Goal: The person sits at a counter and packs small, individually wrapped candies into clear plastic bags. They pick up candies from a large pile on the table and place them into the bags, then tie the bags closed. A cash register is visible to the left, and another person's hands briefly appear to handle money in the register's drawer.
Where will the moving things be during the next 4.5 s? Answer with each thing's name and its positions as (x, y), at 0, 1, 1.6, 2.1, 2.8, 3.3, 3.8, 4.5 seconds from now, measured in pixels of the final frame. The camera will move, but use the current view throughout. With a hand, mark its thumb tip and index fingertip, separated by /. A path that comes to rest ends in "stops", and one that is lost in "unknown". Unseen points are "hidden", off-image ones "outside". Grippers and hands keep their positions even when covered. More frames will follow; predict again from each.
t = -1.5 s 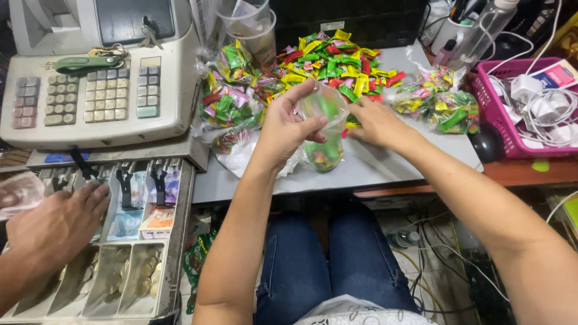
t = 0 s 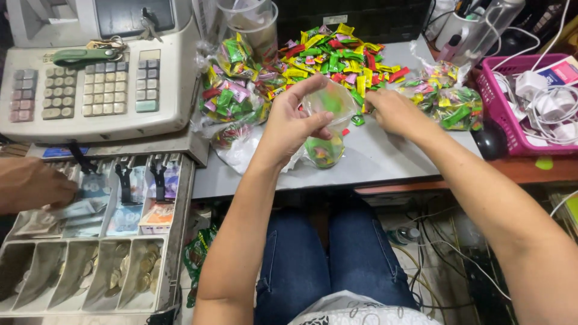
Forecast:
clear plastic bag of candies: (325, 137) (325, 137) (323, 141) (336, 151) (309, 178) (308, 197) (345, 201) (359, 222)
red wrapped candy: hidden (369, 92) (324, 86) hidden hidden hidden hidden hidden
left hand: (331, 115)/(321, 78) (330, 114)/(320, 76) (327, 115)/(319, 78) (306, 101)/(299, 89) (330, 179)/(335, 198) (331, 210)/(338, 222) (325, 217)/(336, 216) (354, 236)/(362, 234)
right hand: (378, 109)/(369, 110) (370, 106)/(370, 96) (334, 94)/(328, 86) (338, 112)/(345, 104) (397, 202)/(384, 207) (340, 240)/(346, 234) (352, 234)/(351, 234) (376, 225)/(372, 218)

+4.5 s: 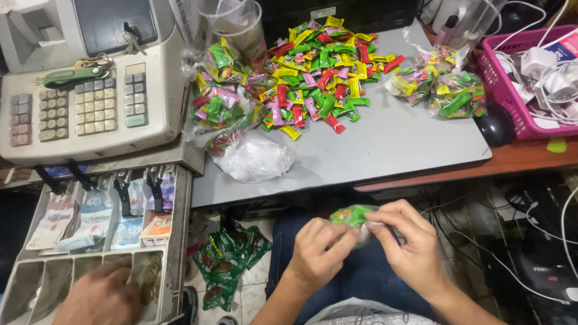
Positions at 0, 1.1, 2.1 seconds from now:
clear plastic bag of candies: (353, 222) (351, 241) (372, 216)
left hand: (348, 236)/(357, 234) (353, 231)/(358, 229) (361, 218)/(365, 205)
right hand: (372, 223)/(367, 217) (358, 231)/(352, 226) (373, 228)/(359, 198)

